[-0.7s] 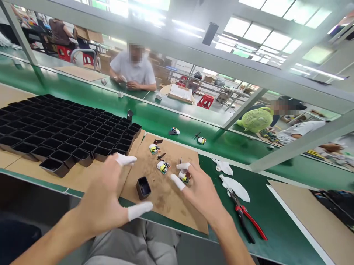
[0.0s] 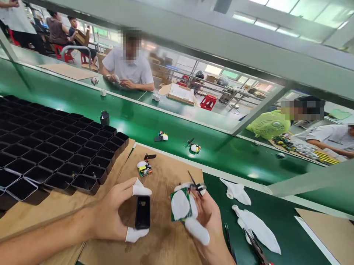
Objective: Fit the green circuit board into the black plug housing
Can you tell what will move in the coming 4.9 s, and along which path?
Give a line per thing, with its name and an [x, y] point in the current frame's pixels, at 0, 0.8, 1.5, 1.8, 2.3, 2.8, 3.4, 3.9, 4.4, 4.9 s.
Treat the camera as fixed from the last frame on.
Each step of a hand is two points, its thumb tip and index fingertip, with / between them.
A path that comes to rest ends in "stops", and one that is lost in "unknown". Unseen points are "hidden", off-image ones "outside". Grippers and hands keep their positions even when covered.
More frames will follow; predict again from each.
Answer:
green circuit board with black plug cover: [181, 204] [156, 223] [150, 216] [150, 217] [150, 220] [155, 223] [152, 221] stops
left hand: [143, 222]/[150, 197] [145, 223]/[152, 194] [145, 222]/[151, 193] [144, 221]/[151, 193] [146, 229]/[152, 197] [146, 232]/[153, 197] [146, 231]/[152, 197] [146, 230]/[152, 198] [145, 227]/[152, 196] [146, 230]/[152, 198]
right hand: [186, 213]/[182, 185] outside/[163, 207] [145, 249]/[151, 205] [147, 244]/[157, 203] [150, 243]/[162, 208] [148, 261]/[166, 203] [151, 243]/[161, 208] [154, 241]/[164, 209] [155, 240]/[165, 207] [150, 249]/[167, 201]

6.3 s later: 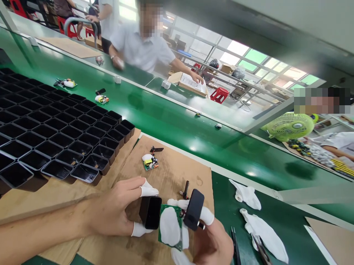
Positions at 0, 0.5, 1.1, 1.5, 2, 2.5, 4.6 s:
black plug housing: [150, 212] [145, 216] [146, 216] [146, 214] [147, 215] [151, 216] [147, 220]
green circuit board with black plug cover: [171, 226] [160, 223] [159, 223] [159, 222] [157, 222] [171, 230] [159, 232]
left hand: [152, 225]/[160, 200] [150, 234]/[159, 204] [151, 237]/[159, 205] [152, 236]/[158, 205] [148, 231]/[159, 204] [151, 234]/[162, 201] [148, 231]/[156, 209]
right hand: [160, 246]/[183, 206] [158, 242]/[176, 203] [158, 237]/[175, 207] [154, 239]/[177, 209] [157, 234]/[174, 210] [172, 244]/[193, 210] [169, 232]/[172, 230]

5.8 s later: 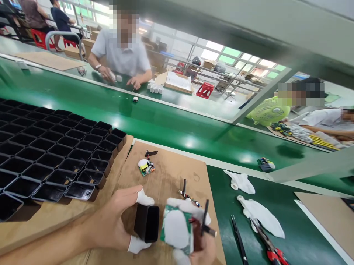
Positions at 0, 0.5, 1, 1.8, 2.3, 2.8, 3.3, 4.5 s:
black plug housing: [147, 223] [148, 215] [149, 211] [146, 216] stops
green circuit board with black plug cover: hidden [177, 220] [168, 215] [161, 220] [159, 220] [157, 220] [161, 222] [157, 222]
left hand: [144, 246]/[150, 205] [147, 229]/[152, 198] [147, 223]/[152, 196] [150, 232]/[160, 199] [150, 233]/[159, 199] [151, 231]/[159, 199] [150, 232]/[159, 200] [151, 233]/[159, 203]

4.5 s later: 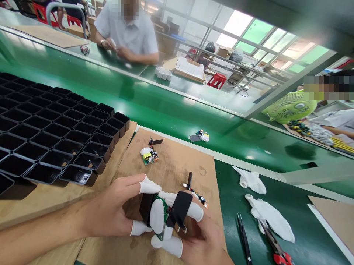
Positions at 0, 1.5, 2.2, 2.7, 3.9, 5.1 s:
black plug housing: [146, 208] [150, 208] [152, 211] stops
green circuit board with black plug cover: [159, 217] [173, 213] [180, 226] [190, 223] [191, 202] [206, 210]
left hand: [152, 226]/[162, 196] [148, 221]/[161, 197] [150, 224]/[163, 200] [144, 220]/[160, 199] [148, 222]/[160, 196] [152, 225]/[159, 195]
right hand: [149, 239]/[160, 205] [168, 256]/[186, 189] [195, 244]/[179, 206] [195, 211]/[181, 209] [177, 195]/[179, 199] [227, 212]/[199, 185]

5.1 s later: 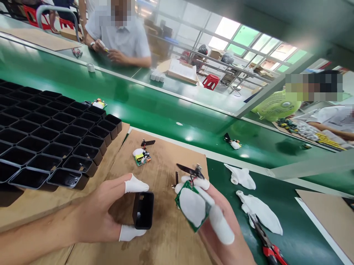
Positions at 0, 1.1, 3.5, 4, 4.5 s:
green circuit board with black plug cover: [193, 205] [151, 218] hidden hidden [149, 220]
right hand: [211, 205]/[188, 182] [145, 261]/[155, 198] unknown

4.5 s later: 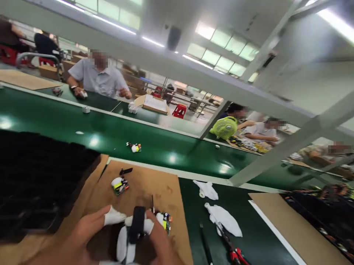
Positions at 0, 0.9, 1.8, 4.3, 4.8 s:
green circuit board with black plug cover: [124, 244] [127, 235] [121, 237] [120, 233] [120, 233]
green circuit board with black plug cover: [120, 185] [120, 185] [120, 185] outside hidden
right hand: outside/[121, 224] outside/[128, 216] [113, 263]/[121, 223] outside unknown

